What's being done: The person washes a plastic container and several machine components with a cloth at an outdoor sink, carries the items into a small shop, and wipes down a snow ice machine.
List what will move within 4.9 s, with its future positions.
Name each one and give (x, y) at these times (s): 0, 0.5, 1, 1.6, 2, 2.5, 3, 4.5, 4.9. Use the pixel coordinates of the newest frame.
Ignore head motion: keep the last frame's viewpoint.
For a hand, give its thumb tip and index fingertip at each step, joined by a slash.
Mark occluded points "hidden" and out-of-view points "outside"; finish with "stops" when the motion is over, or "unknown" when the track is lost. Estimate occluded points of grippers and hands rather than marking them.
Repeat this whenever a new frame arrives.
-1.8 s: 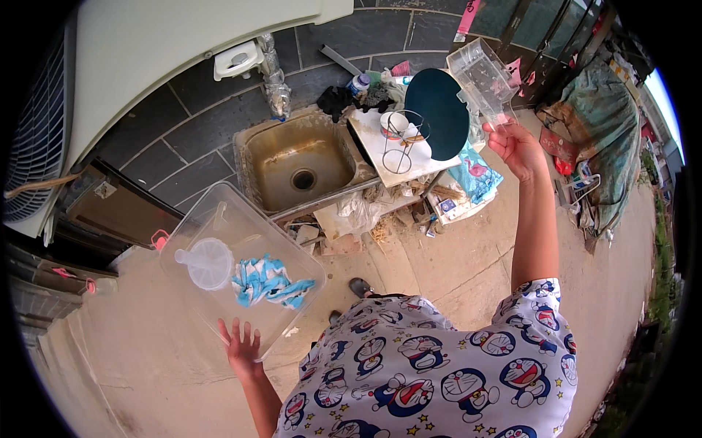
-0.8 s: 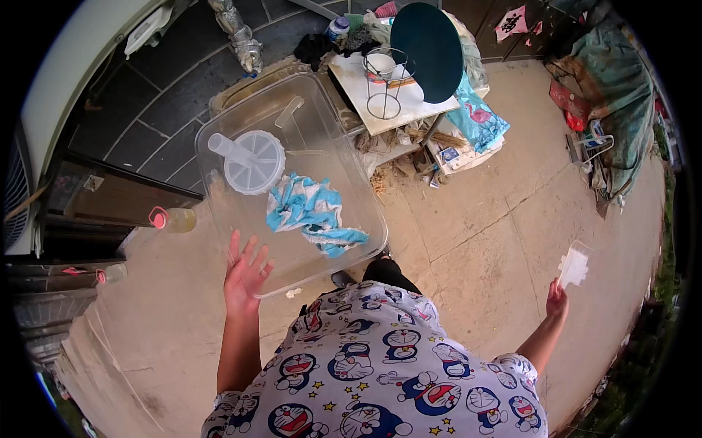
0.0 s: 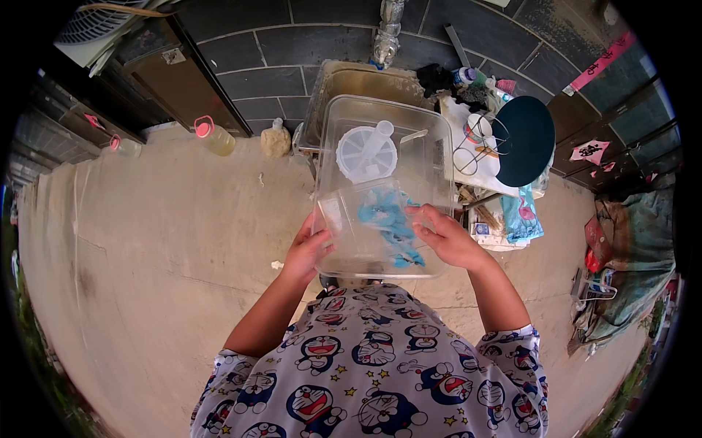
large clear plastic bin: (384, 186) (377, 194) (381, 190) (367, 187) (368, 187) (374, 187) (381, 193) (317, 199) (323, 198)
small clear plastic drip tray: (367, 219) (358, 226) (363, 226) (348, 219) (352, 219) (368, 215) (367, 218) (323, 228) (327, 228)
round white plastic lid with spout: (366, 154) (359, 162) (363, 160) (346, 158) (350, 155) (357, 153) (362, 153) (283, 182) (290, 181)
blue and white striped cloth: (392, 224) (387, 225) (385, 230) (405, 209) (419, 243) (424, 242) (421, 247) (368, 217) (373, 215)
left hand: (326, 232)/(322, 208) (319, 238)/(316, 213) (321, 239)/(317, 213) (314, 239)/(308, 212) (315, 236)/(309, 209) (321, 234)/(314, 208) (326, 238)/(319, 212) (298, 271)/(276, 252) (305, 269)/(283, 251)
right hand: (419, 228)/(420, 224) (398, 239)/(398, 235) (402, 241)/(386, 214) (431, 208)/(425, 187) (413, 232)/(401, 217) (396, 198)/(398, 198) (387, 196)/(386, 191) (465, 134)/(458, 127) (466, 125)/(463, 123)

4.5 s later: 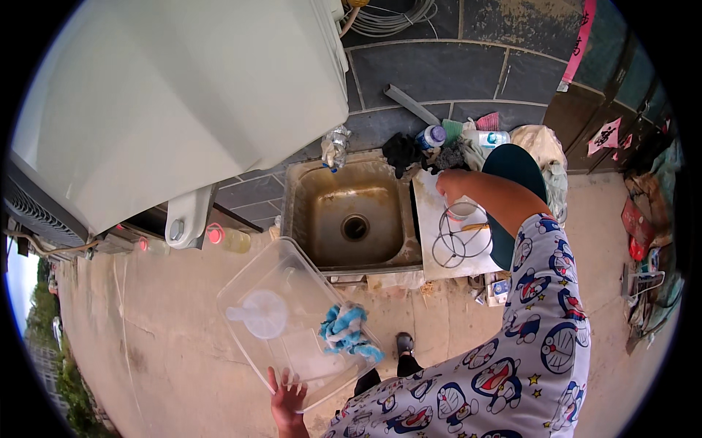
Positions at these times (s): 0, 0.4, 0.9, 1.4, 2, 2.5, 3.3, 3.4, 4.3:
large clear plastic bin: (296, 323) (301, 322) (312, 313) (323, 304) (348, 306) (348, 304) (323, 317) (319, 317) (317, 302)
small clear plastic drip tray: (305, 348) (308, 348) (308, 341) (309, 333) (334, 328) (336, 328) (321, 347) (316, 346) (307, 325)
round white plastic lid with spout: (263, 314) (268, 312) (281, 296) (296, 278) (324, 273) (321, 274) (298, 291) (293, 292) (292, 273)
blue and white striped cloth: (348, 331) (353, 329) (358, 330) (364, 332) (393, 342) (393, 342) (375, 348) (371, 346) (365, 332)
colorful paper cup: (461, 206) (462, 201) (456, 149) hidden hidden (461, 347) (342, 313) (334, 312) (328, 300)
metal wire cup holder: (457, 234) (457, 234) (457, 234) (457, 234) (457, 234) (457, 234) (457, 234) (456, 231) outside
small clear plastic spoon: hidden hidden (458, 96) hidden hidden (525, 337) (345, 270) (336, 270) (339, 252)
right hand: (451, 202)/(444, 195) (449, 191)/(447, 189) (468, 117)/(472, 111) outside outside (501, 331)/(504, 336) (407, 256)/(424, 241) (451, 243)/(465, 222) outside/(519, 436)

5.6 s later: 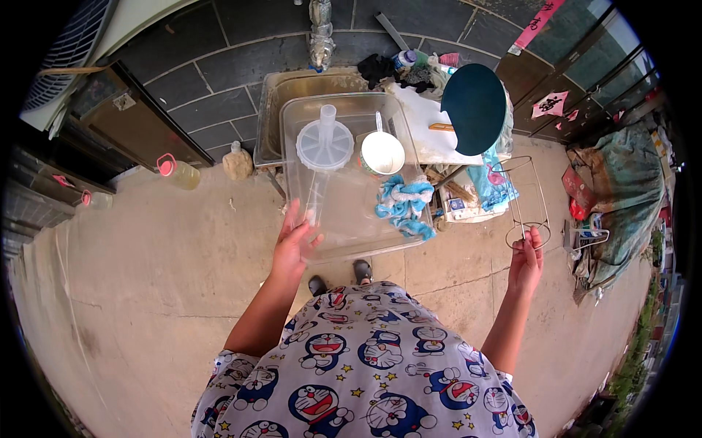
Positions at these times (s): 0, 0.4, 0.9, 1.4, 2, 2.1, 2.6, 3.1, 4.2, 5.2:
large clear plastic bin: (351, 177) (353, 183) (347, 175) (348, 171) (339, 172) (337, 171) (331, 168) (332, 172) (357, 185) (576, 332)
small clear plastic drip tray: (342, 205) (345, 211) (337, 203) (337, 199) (326, 200) (325, 199) (327, 196) (329, 197) (338, 209) (566, 334)
round white plastic lid with spout: (325, 145) (327, 156) (320, 151) (323, 143) (315, 145) (313, 144) (311, 142) (303, 145) (348, 147) (586, 318)
blue and white striped cloth: (405, 204) (411, 207) (406, 199) (401, 197) (380, 194) (381, 190) (405, 194) (487, 174) (505, 358) outside
colorful paper cup: (382, 153) (384, 159) (377, 152) (374, 151) (365, 150) (363, 149) (362, 149) (351, 148) (385, 178) (580, 337)
metal wire cup holder: (524, 204) (356, 200) (343, 195) (336, 186) (319, 191) (318, 190) (314, 185) (308, 189) (323, 191) (563, 314)
dark teal round tray with orange handle: (474, 108) (474, 108) (474, 108) (474, 108) (474, 108) (474, 108) (474, 108) (474, 108) (534, 357) outside
left hand: (304, 225)/(295, 203) (317, 232)/(305, 212) (312, 229)/(300, 210) (305, 225)/(296, 206) (292, 229)/(283, 207) (291, 229)/(282, 209) (294, 228)/(283, 208) (291, 230)/(280, 211) (298, 219)/(298, 196) (567, 323)/(568, 313)
right hand: (523, 244)/(525, 232) (377, 242)/(370, 219) (351, 241)/(349, 218) (356, 238)/(355, 230) (391, 204)/(388, 195) (390, 204)/(388, 191) (411, 201)/(405, 175) (495, 166)/(490, 143) (517, 375)/(510, 375) outside

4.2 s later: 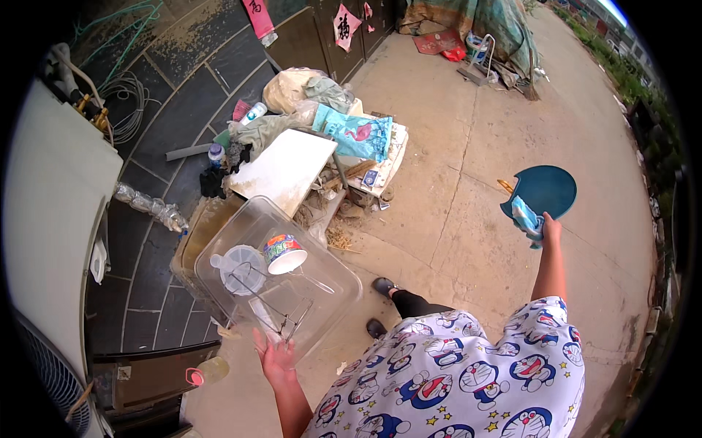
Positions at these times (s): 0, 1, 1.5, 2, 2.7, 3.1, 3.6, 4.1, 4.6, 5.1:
large clear plastic bin: (276, 280) (551, 124) (588, 99) (581, 77) (578, 56) (569, 43) (565, 34) (558, 27) (548, 17) (535, 9)
small clear plastic drip tray: (285, 307) (547, 136) (587, 106) (582, 83) (579, 60) (571, 48) (566, 37) (560, 30) (549, 19) (537, 12)
round white plastic lid with spout: (242, 269) (543, 106) (582, 86) (576, 66) (574, 49) (564, 37) (561, 28) (554, 23) (545, 13) (532, 6)
blue and white striped cloth: (528, 220) (599, 312) (623, 229) (627, 175) (622, 131) (610, 88) (605, 86) (591, 62) (583, 56) (562, 29)
colorful paper cup: (284, 254) (559, 121) (594, 99) (586, 77) (581, 56) (570, 42) (566, 32) (559, 26) (548, 16) (536, 8)
metal wire cup holder: (271, 303) (543, 125) (583, 97) (578, 75) (576, 55) (567, 43) (563, 33) (557, 26) (547, 17) (535, 9)
dark teal round tray with orange handle: (543, 193) (607, 295) (627, 215) (629, 164) (622, 127) (608, 81) (603, 83) (588, 56) (581, 53) (559, 24)
left hand: (271, 343)/(258, 328) (535, 132)/(527, 125) (576, 96)/(570, 93) (575, 75)/(569, 72) (574, 54)/(570, 52) (567, 43)/(563, 42) (563, 34)/(560, 33) (557, 27)/(554, 26) (548, 17)/(545, 17) (536, 11)/(533, 11)
right hand: (551, 217)/(546, 223) (603, 320)/(601, 314) (614, 253)/(610, 252) (632, 178)/(629, 177) (624, 131)/(623, 131) (611, 86)/(610, 87) (604, 86)/(604, 86) (593, 62)/(592, 61) (583, 55)/(582, 55) (564, 29)/(562, 28)

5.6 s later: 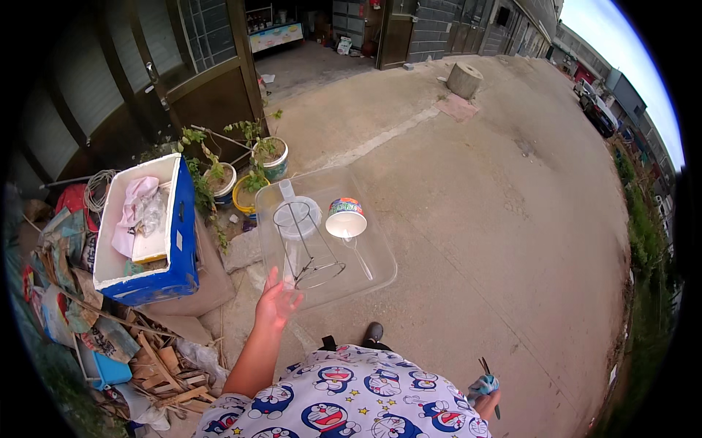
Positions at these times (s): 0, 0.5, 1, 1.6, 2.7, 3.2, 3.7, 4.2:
large clear plastic bin: (325, 237) (341, 114) (338, 59) (321, 41) (285, 19) (265, 19) (252, 25) (249, 28)
small clear plastic drip tray: (326, 261) (342, 136) (338, 77) (322, 54) (284, 28) hidden hidden hidden
round white plastic lid with spout: (297, 217) (324, 101) (328, 53) (314, 36) (280, 17) (261, 18) (250, 24) (247, 26)
blue and white striped cloth: (483, 387) (481, 177) (451, 126) (396, 64) (348, 39) (332, 40) (321, 35) (318, 32)
colorful paper cup: (346, 218) (349, 108) (343, 58) (325, 40) (286, 19) (266, 18) (254, 25) (251, 27)
metal wire cup holder: (307, 245) (334, 111) (335, 57) (319, 39) (284, 18) (265, 18) (253, 25) (249, 28)
dark teal round tray with orange handle: (489, 380) (472, 159) (453, 121) (389, 62) (345, 37) (329, 39) (320, 34) (319, 30)
left hand: (278, 287)/(272, 272) (319, 143)/(308, 143) (325, 80)/(317, 82) (314, 55)/(308, 58) (281, 28)/(275, 31) (259, 28)/(256, 29) (246, 34)/(243, 35) (240, 36)/(236, 39)
right hand: (494, 380)/(490, 379) (489, 168)/(480, 163) (457, 119)/(450, 120) (401, 60)/(395, 60) (351, 35)/(348, 36) (337, 36)/(334, 37) (326, 31)/(323, 32) (322, 28)/(321, 29)

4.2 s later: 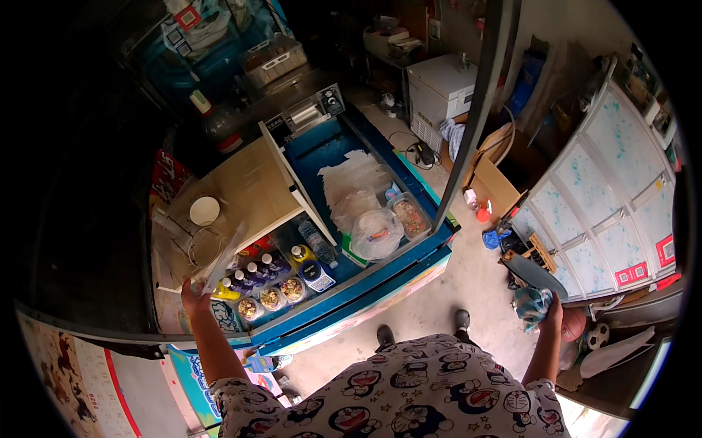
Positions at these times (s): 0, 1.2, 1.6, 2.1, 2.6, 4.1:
round white plastic lid with spout: (179, 232) (173, 218) stops
blue and white striped cloth: (532, 306) (505, 133) (417, 115) (391, 134) (362, 108) (312, 88)
metal wire cup holder: (194, 247) (184, 258) stops
dark teal round tray with orange handle: (534, 275) (449, 133) (425, 127) (403, 154) (388, 161) (257, 135)
left hand: (188, 283)/(182, 278) (456, 151)/(446, 154) (433, 143)/(425, 145) (424, 165)/(418, 171) (423, 168)/(414, 177) (283, 145)/(278, 156)
right hand: (552, 289)/(544, 288) (501, 112)/(494, 119) (421, 125)/(411, 110) (386, 131)/(385, 139) (353, 104)/(354, 105) (322, 84)/(311, 84)

